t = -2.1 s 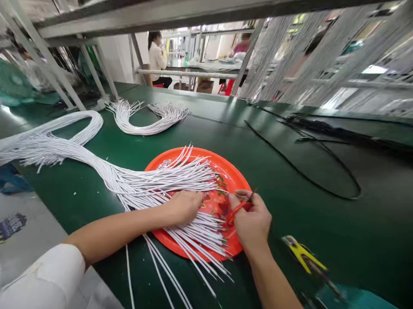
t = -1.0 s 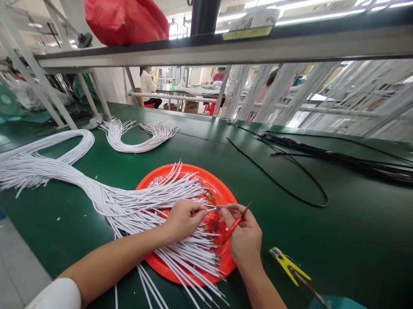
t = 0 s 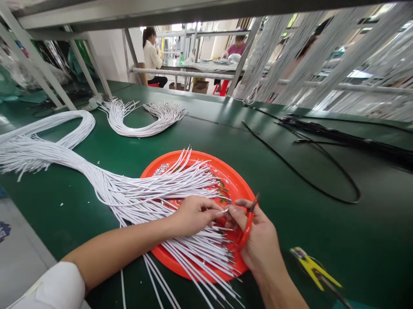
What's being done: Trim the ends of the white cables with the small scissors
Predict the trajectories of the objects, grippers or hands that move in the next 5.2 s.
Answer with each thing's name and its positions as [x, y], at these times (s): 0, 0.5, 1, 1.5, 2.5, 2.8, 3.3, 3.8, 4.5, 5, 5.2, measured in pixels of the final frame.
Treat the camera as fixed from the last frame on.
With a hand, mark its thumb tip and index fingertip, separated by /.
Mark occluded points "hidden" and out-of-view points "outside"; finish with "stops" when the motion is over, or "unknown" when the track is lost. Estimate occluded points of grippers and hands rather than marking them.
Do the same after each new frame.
small red-handled scissors: [249, 220] [246, 220] [248, 222] [230, 224] [224, 225] [242, 226] [238, 226] [236, 227] [241, 223] [240, 224] [238, 225]
thin white cable: [223, 211] [220, 210] [223, 211] [220, 203] [220, 205] [221, 205] [222, 208] [224, 210] [222, 212] [221, 208] [221, 208]
left hand: [223, 214]/[227, 218] [221, 212]/[221, 216] [220, 212]/[223, 216] [217, 204]/[222, 205] [220, 208]/[220, 207] [217, 205]/[218, 206] [216, 209]/[220, 211] [221, 212]/[223, 213] [223, 213]/[223, 217] [216, 208]/[220, 211] [217, 207]/[220, 212]
right hand: [230, 205]/[236, 204] [228, 206]/[234, 205] [230, 206]/[236, 206] [218, 212]/[220, 214] [212, 217]/[212, 215] [224, 209]/[229, 208] [227, 211]/[232, 212] [228, 214]/[230, 210] [229, 208]/[232, 204] [223, 208]/[232, 204] [226, 211]/[231, 206]

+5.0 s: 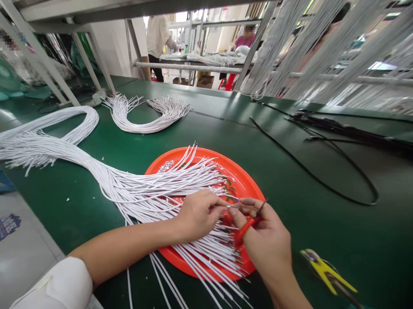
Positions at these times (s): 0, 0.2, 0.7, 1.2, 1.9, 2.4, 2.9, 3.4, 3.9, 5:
small red-handled scissors: [249, 223] [246, 225] [257, 213] [259, 212] [257, 211] [265, 224] [254, 224] [252, 223] [234, 224] [256, 225]
thin white cable: [228, 207] [228, 207] [224, 220] hidden hidden hidden hidden hidden hidden hidden
thin white cable: hidden hidden hidden hidden [219, 183] [231, 204] stops
left hand: [224, 206]/[228, 210] [224, 206]/[228, 211] [219, 216]/[222, 222] [213, 203]/[214, 203] [220, 185]/[221, 186] [226, 206]/[231, 209] stops
right hand: [231, 207]/[240, 203] [234, 210]/[239, 205] [246, 201]/[251, 198] [248, 201]/[253, 198] [246, 201]/[250, 198] [244, 204]/[250, 201] [238, 206]/[244, 208] [237, 207]/[243, 208] [224, 213]/[223, 214] [235, 208]/[243, 205]

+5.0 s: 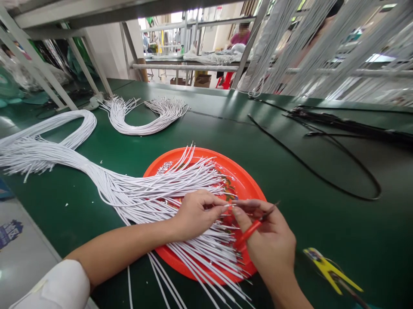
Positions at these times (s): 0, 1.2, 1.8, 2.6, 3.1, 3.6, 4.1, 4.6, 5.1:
small red-handled scissors: [256, 225] [248, 226] [263, 224] [246, 225] [246, 223] [259, 213] [250, 214] [262, 215] [258, 216]
thin white cable: [227, 205] [229, 212] [229, 208] [226, 208] [227, 208] [224, 215] hidden hidden hidden
left hand: [225, 208]/[230, 209] [224, 213]/[227, 218] [223, 209]/[229, 208] [222, 209]/[227, 213] [222, 209]/[227, 215] [217, 208]/[228, 206] [206, 215]/[220, 214] [205, 191]/[203, 191] [203, 191]/[203, 192]
right hand: [234, 208]/[242, 205] [238, 213]/[236, 208] [242, 204]/[245, 204] [233, 211]/[236, 206] [234, 210]/[238, 208] [251, 205]/[256, 196] [238, 202]/[243, 195] [247, 200]/[254, 195] [243, 201]/[249, 197]

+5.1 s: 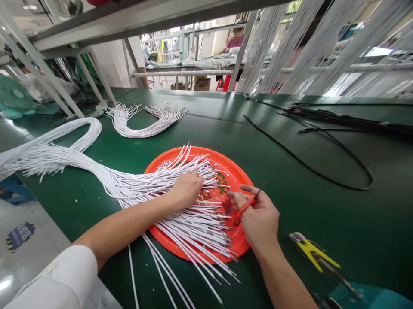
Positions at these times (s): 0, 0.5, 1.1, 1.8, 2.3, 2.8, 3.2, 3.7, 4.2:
small red-handled scissors: [247, 204] [248, 202] [243, 210] [243, 210] [227, 212] [221, 214] [225, 214] [236, 210] [233, 216]
thin white cable: hidden [209, 179] [218, 197] [219, 204] [215, 194] [216, 198] [215, 197] [216, 201] [217, 205]
left hand: [199, 185]/[199, 187] [209, 180]/[213, 179] [216, 199]/[217, 198] [217, 206]/[220, 208] [213, 195]/[217, 195] [214, 198]/[217, 202] [213, 197]/[217, 199] [212, 200]/[218, 203] [214, 209]/[217, 214]
right hand: [233, 191]/[240, 188] [232, 191]/[238, 188] [225, 193]/[235, 194] [222, 197]/[234, 196] [215, 202]/[219, 204] [212, 206]/[217, 211] [213, 207]/[216, 208] [233, 207]/[222, 198] [225, 213]/[222, 209]

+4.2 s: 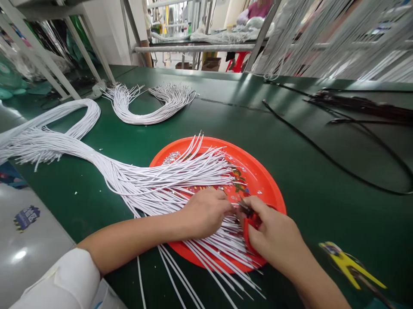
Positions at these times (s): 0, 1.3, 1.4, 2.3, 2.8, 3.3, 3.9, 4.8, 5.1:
small red-handled scissors: [252, 219] [268, 210] [266, 208] [273, 206] [273, 202] [278, 205] [275, 219] [268, 215] [273, 215]
thin white cable: [234, 205] [233, 194] [233, 194] [228, 207] hidden hidden hidden hidden hidden
thin white cable: hidden hidden hidden hidden hidden [237, 182] [240, 199] [238, 203] [241, 201]
left hand: [231, 210]/[233, 215] [230, 195]/[232, 195] [231, 195]/[234, 194] [218, 207]/[226, 211] [215, 182]/[213, 181] [238, 184]/[240, 185] [238, 200]/[242, 203] [235, 205]/[238, 210] [235, 201]/[238, 207]
right hand: [243, 215]/[239, 209] [245, 197]/[255, 199] [251, 199]/[254, 198] [258, 192]/[265, 190] [260, 192]/[266, 189] [262, 191]/[270, 190] [251, 198]/[262, 196] [248, 197]/[257, 199] [251, 195]/[259, 196]

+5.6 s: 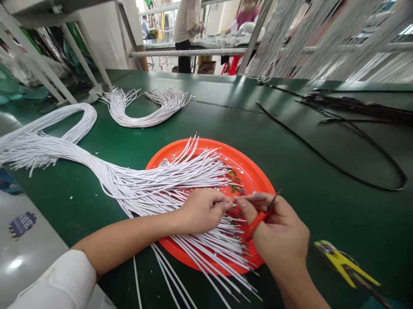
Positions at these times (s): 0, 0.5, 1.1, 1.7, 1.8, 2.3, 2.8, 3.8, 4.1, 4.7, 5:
small red-handled scissors: [261, 217] [240, 217] [237, 218] [267, 216] [260, 218] [249, 218] [254, 224] [278, 214] [260, 218] stops
thin white cable: [232, 203] [230, 195] [230, 199] [231, 199] [230, 200] [226, 208] [233, 218] [233, 198] stops
left hand: [228, 204]/[230, 214] [228, 195]/[232, 200] [228, 200]/[233, 207] [226, 198]/[231, 204] [224, 200]/[231, 205] [218, 209]/[223, 214] [228, 216]/[231, 221] [228, 197]/[227, 207] [229, 199]/[227, 212] [231, 202]/[233, 205] [231, 200]/[234, 206]
right hand: [239, 199]/[247, 199] [225, 208]/[229, 209] [224, 208]/[228, 212] [245, 202]/[248, 199] [245, 202]/[244, 193] [244, 215]/[232, 205] [236, 217]/[242, 217] [247, 198]/[260, 195] [237, 199]/[249, 200] [240, 201]/[254, 211] [240, 203]/[252, 211]

